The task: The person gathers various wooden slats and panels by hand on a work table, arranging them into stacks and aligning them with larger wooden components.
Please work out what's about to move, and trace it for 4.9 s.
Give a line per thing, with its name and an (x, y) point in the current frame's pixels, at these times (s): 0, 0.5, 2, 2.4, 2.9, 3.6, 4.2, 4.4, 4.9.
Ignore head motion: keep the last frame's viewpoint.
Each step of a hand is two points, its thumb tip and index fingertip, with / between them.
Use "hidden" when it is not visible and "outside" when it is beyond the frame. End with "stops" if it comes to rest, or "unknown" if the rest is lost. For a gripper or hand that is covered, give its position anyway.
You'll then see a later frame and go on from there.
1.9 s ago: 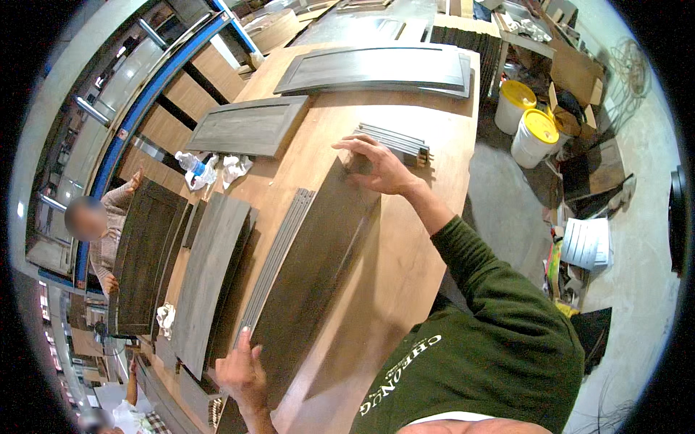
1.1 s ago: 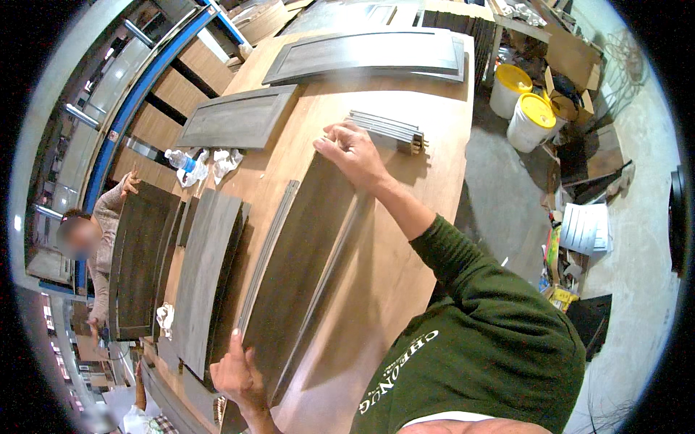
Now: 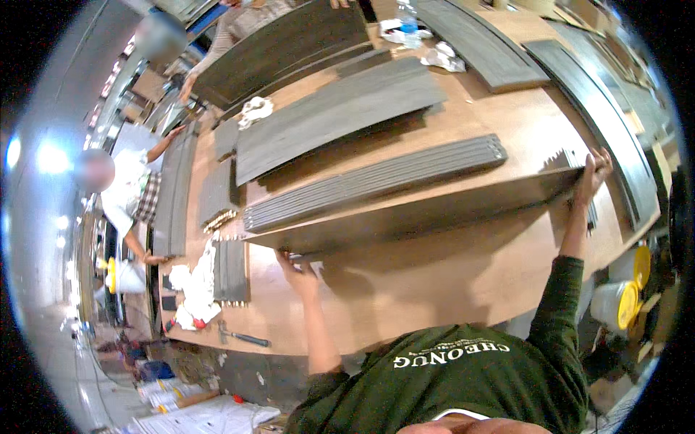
large grey wooden door panel: (424, 217) (434, 217) (418, 214) (429, 210) (416, 219) (415, 223) (411, 222) (422, 217) (394, 232)
short grey rail with dowels: (233, 271) (233, 271) (254, 253) (282, 244) (269, 254) (269, 249) (272, 251) (273, 253) (265, 254)
left hand: (301, 256)/(279, 245) (262, 267)/(243, 258) (256, 249)/(255, 241) (279, 241)/(271, 235) (263, 245)/(257, 236) (268, 251)/(261, 237) (250, 258)/(261, 242) (254, 255)/(270, 240) (282, 239)/(254, 235)
right hand: (590, 152)/(600, 148) (604, 150)/(608, 143) (602, 146)/(610, 143) (611, 146)/(617, 141) (607, 149)/(613, 144) (613, 149)/(618, 144) (611, 145)/(615, 141) (617, 150)/(620, 144) (515, 99)/(532, 53)

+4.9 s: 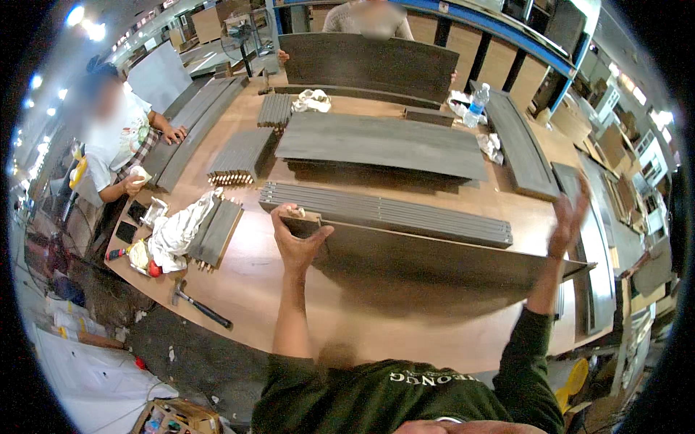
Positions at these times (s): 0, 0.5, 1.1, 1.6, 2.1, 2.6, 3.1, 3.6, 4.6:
large grey wooden door panel: (434, 260) (452, 263) (478, 271) (450, 314) (501, 318) (505, 304) (499, 274) stops
short grey rail with dowels: (304, 230) (313, 241) (324, 253) (323, 282) (381, 305) hidden hidden hidden hidden
long grey grooved slat: (386, 217) (386, 217) (386, 217) (386, 217) (405, 238) (407, 233) (485, 193) (486, 198) (485, 207)
left hand: (327, 225)/(295, 207) (319, 240)/(294, 220) (314, 242)/(292, 230) (390, 235)/(388, 221) (369, 249)/(380, 242) (377, 252)/(390, 229) (482, 227)/(527, 206) (479, 232)/(524, 210) (477, 246)/(518, 222)
right hand: (562, 199)/(582, 176) (275, 243)/(273, 221) (368, 274)/(369, 222) (475, 337)/(471, 333) (476, 323)/(477, 325) (476, 303)/(478, 302) (452, 257)/(466, 250) (454, 252)/(465, 242) (457, 254)/(468, 233)

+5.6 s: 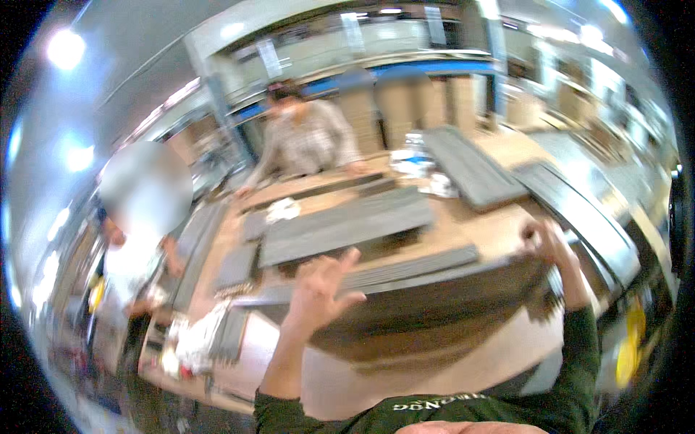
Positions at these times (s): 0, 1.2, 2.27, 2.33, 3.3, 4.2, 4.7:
large grey wooden door panel: (418, 304) (409, 296) (427, 286) (428, 285) (483, 223) (425, 323) (403, 333)
long grey grooved slat: (413, 282) (406, 251) (415, 260) (415, 258) (487, 289) (422, 346) (403, 350)
left hand: (360, 292)/(350, 248) (322, 298)/(307, 294) (329, 299)/(308, 295) (326, 304)/(305, 298) (414, 300)/(367, 221) (331, 336)/(325, 313) (337, 345)/(324, 328)
right hand: (519, 241)/(523, 231) (373, 280)/(355, 261) (287, 310)/(275, 277) (307, 308)/(291, 276) (568, 232)/(556, 211) (502, 288)/(501, 272) (482, 294)/(484, 274)

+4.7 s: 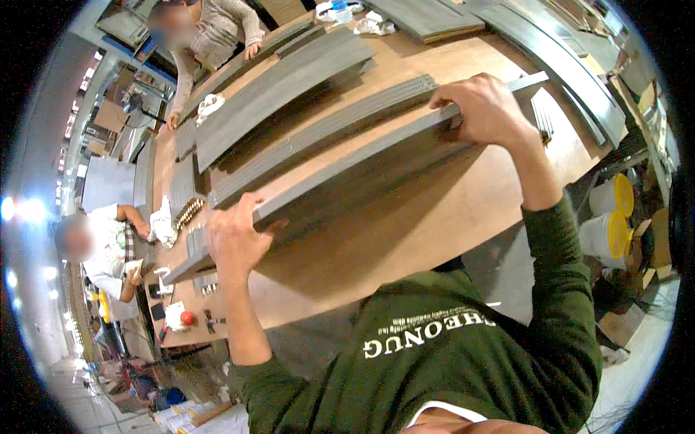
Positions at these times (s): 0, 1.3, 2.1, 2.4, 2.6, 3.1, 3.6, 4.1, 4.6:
large grey wooden door panel: (353, 184) (353, 251) (441, 179) (578, 133) (604, 130) (589, 60) (571, 63) (578, 54) (563, 50)
short grey rail with dowels: hidden (215, 295) (247, 203) (476, 4) (553, 8) outside outside outside outside
long grey grooved slat: (364, 206) (326, 205) (423, 107) (592, 81) (623, 105) (606, 51) (587, 52) (598, 49) (584, 45)
stack of short grey slats: (542, 119) (542, 119) (542, 119) (542, 119) (542, 119) (542, 119) (542, 119) (542, 119) (490, 114)
left hand: (282, 220)/(258, 205) (320, 322)/(323, 302) (301, 277)/(305, 265) (435, 142)/(436, 125) (514, 89)/(512, 82) (532, 16)/(526, 15) (491, 152)/(477, 143) (553, 139)/(536, 98) (488, 143)/(474, 129)
right hand: (449, 121)/(445, 94) (549, 185)/(549, 173) (570, 184)/(565, 168) (623, 234)/(623, 221) (623, 250)/(622, 238) (626, 139)/(628, 145) (600, 129)/(601, 132) (590, 122)/(597, 114) (495, 139)/(495, 122)

